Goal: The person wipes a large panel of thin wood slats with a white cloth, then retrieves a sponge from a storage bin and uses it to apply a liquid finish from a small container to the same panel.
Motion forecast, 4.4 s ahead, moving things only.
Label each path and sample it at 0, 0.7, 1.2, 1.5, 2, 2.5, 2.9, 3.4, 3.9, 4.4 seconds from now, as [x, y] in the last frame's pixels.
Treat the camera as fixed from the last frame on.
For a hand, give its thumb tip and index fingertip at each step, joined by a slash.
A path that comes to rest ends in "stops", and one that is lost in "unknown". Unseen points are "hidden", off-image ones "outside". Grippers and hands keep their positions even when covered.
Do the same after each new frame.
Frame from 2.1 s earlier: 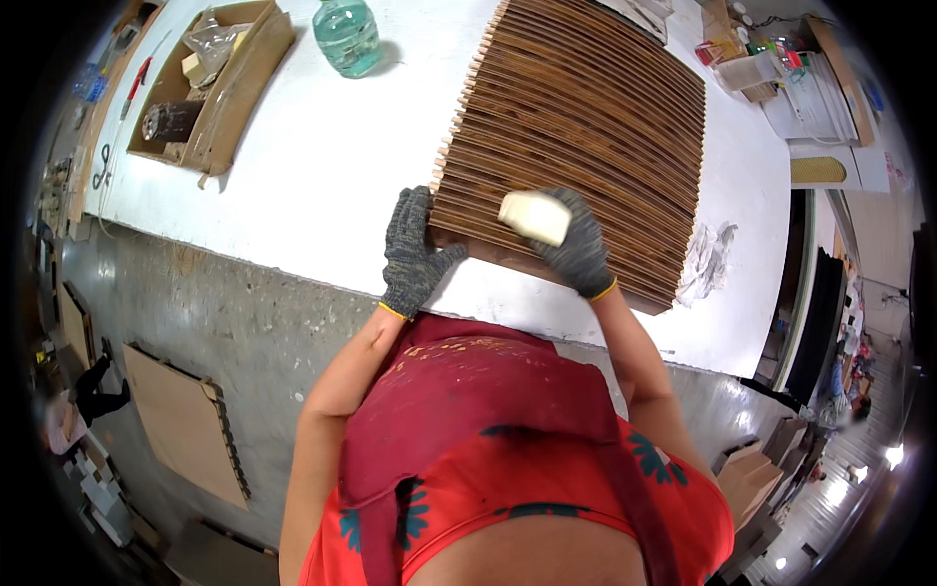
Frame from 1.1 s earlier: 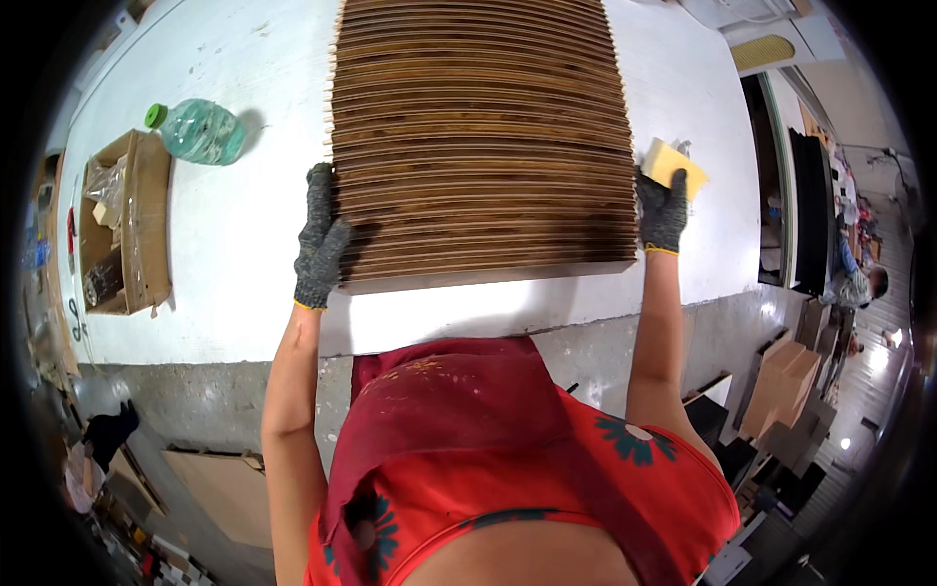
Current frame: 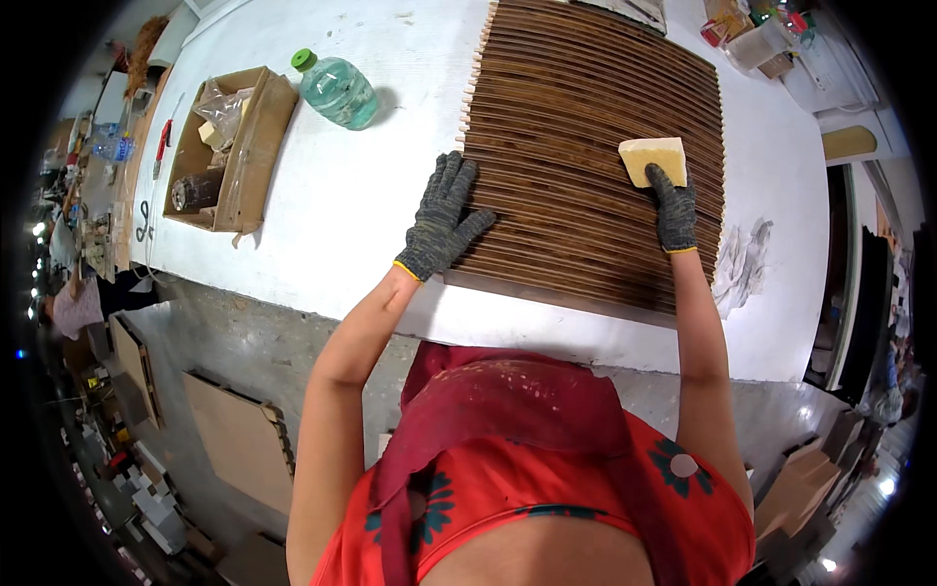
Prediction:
yellow sponge: [653, 161] [681, 148] [528, 274] [636, 166] [640, 306] [631, 271] [636, 275] [651, 259] [643, 261] [599, 260]
left hand: [487, 211]/[467, 163] [499, 176]/[472, 132] [485, 287]/[462, 228] [485, 283]/[465, 227] [479, 283]/[453, 228] [469, 273]/[444, 218] [487, 285]/[491, 201] [562, 143]/[554, 87] [563, 131]/[554, 86] [467, 277]/[451, 209]
right hand: [650, 169]/[657, 156] [676, 153]/[682, 145] [530, 287]/[522, 252] [619, 181]/[635, 153] [623, 309]/[651, 288] [616, 272]/[641, 256] [623, 271]/[644, 254] [628, 261]/[665, 246] [622, 260]/[655, 246] [582, 267]/[602, 237]

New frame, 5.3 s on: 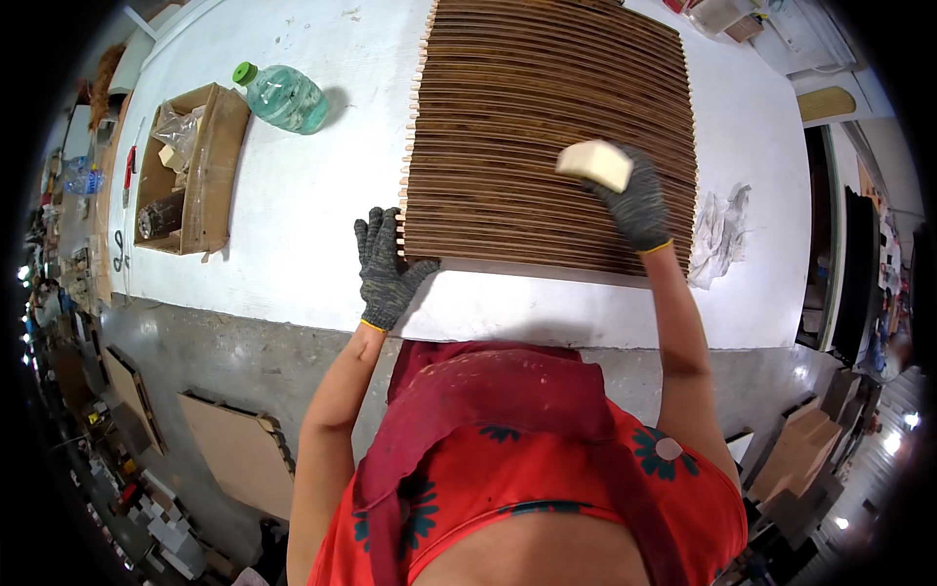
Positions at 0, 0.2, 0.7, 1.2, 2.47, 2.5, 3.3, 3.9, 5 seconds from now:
yellow sponge: [596, 164] [593, 179] [621, 161] [539, 210] [428, 223] [429, 222] [476, 299] [489, 224] [539, 193]
left hand: [436, 260]/[400, 215] [438, 257]/[401, 213] [438, 258]/[400, 214] [475, 268]/[445, 214] [409, 254]/[447, 234] [410, 254]/[448, 235] [459, 275]/[457, 245] [441, 261]/[415, 221] [441, 258]/[421, 224]
right hand: [584, 184]/[598, 153] [581, 197]/[596, 160] [611, 173]/[623, 159] [566, 202]/[519, 203] [469, 280]/[484, 218] [467, 280]/[481, 219] [494, 326]/[466, 268] [496, 250]/[480, 213] [567, 180]/[530, 175]

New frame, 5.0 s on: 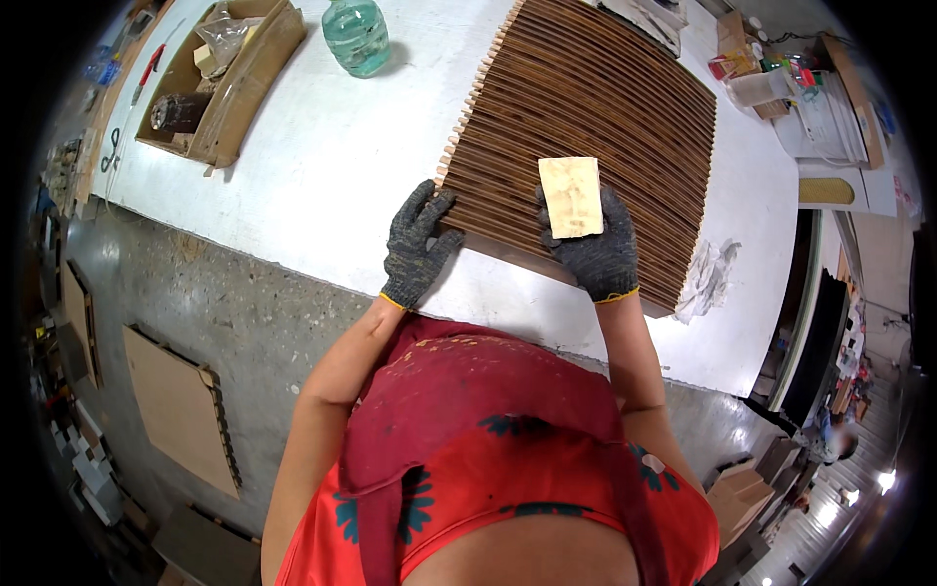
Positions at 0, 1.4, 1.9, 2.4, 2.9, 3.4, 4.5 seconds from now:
yellow sponge: [571, 196] [513, 213] [507, 225] [506, 174] [648, 125] [616, 109] [556, 194]
left hand: [456, 235]/[449, 196] [511, 227]/[496, 167] [504, 228]/[493, 183] [465, 250]/[429, 193] [464, 239]/[437, 194] [460, 238]/[431, 195] [463, 242]/[424, 194]
right hand: [600, 192]/[566, 178] [536, 208]/[517, 195] [535, 217]/[516, 201] [509, 203]/[500, 173] [634, 128]/[648, 119] [603, 116]/[610, 106] [584, 180]/[541, 170]

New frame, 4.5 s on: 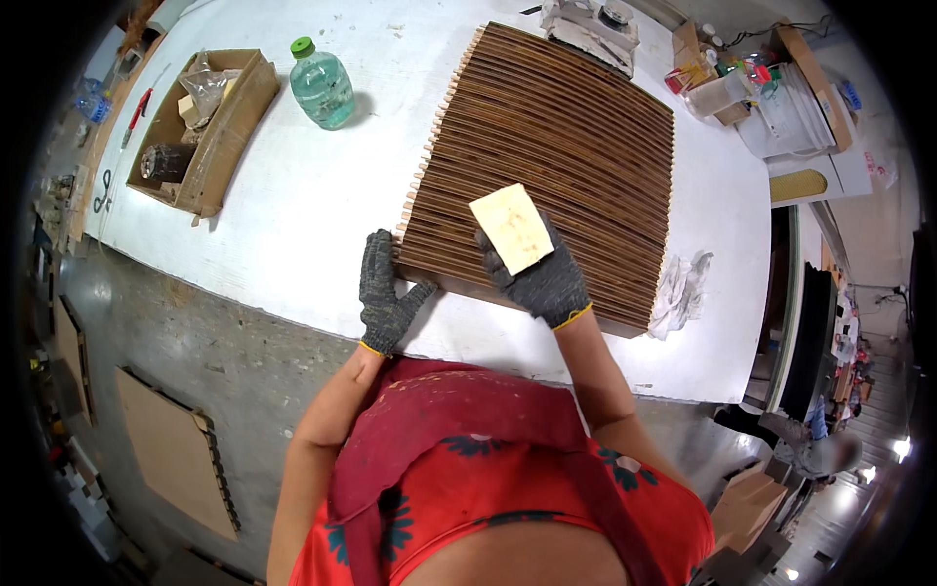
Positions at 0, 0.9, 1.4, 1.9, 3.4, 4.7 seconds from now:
yellow sponge: [512, 229] [450, 295] [449, 287] [436, 286] [237, 272] [271, 227]
left hand: [431, 282]/[391, 239] [411, 269]/[425, 250] [446, 306]/[426, 250] [379, 266]/[393, 232] [220, 270]/[241, 249] [227, 266]/[248, 241]
right hand: [539, 212]/[496, 208] [449, 296]/[428, 273] [445, 298]/[440, 284] [464, 278]/[445, 254] [247, 257]/[254, 207] [279, 225]/[287, 217]

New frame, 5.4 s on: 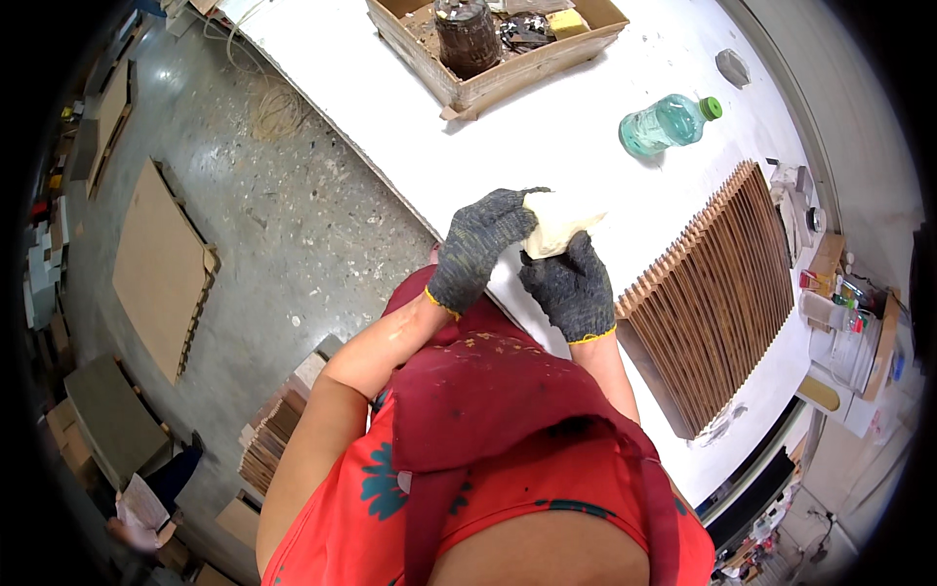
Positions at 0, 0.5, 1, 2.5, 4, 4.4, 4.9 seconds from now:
yellow sponge: [558, 221] [558, 223] [567, 216] [542, 231] [566, 221] [540, 219] [505, 202]
left hand: [526, 225]/[535, 201] [503, 211]/[511, 189] [537, 237]/[530, 190] [454, 201]/[467, 191] [545, 241]/[536, 181] [538, 252]/[530, 177] [520, 238]/[496, 166]
right hand: [575, 236]/[544, 225] [548, 253]/[576, 210] [568, 237]/[586, 201] [535, 248]/[551, 219] [597, 228]/[562, 222] [574, 222]/[529, 219] [546, 202]/[497, 210]

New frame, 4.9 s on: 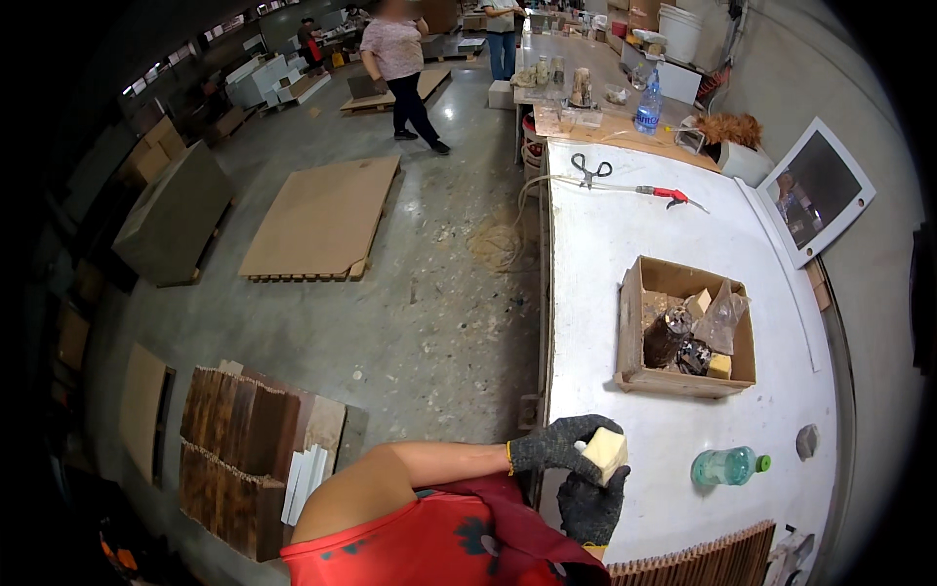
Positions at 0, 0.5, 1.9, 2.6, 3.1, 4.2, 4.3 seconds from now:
yellow sponge: [605, 453] [686, 448] [592, 444] [632, 449] [599, 464] [609, 473] [615, 473]
left hand: [596, 477]/[618, 429] [556, 431]/[556, 407] [587, 461]/[604, 398] [572, 441]/[587, 422] [598, 464]/[608, 433] [612, 466]/[626, 447] [617, 468]/[633, 447]
right hand: [626, 469]/[594, 453] [683, 458]/[719, 454] [577, 466]/[613, 438] [625, 461]/[655, 441] [586, 470]/[622, 454] [604, 475]/[635, 460] [607, 476]/[636, 462]

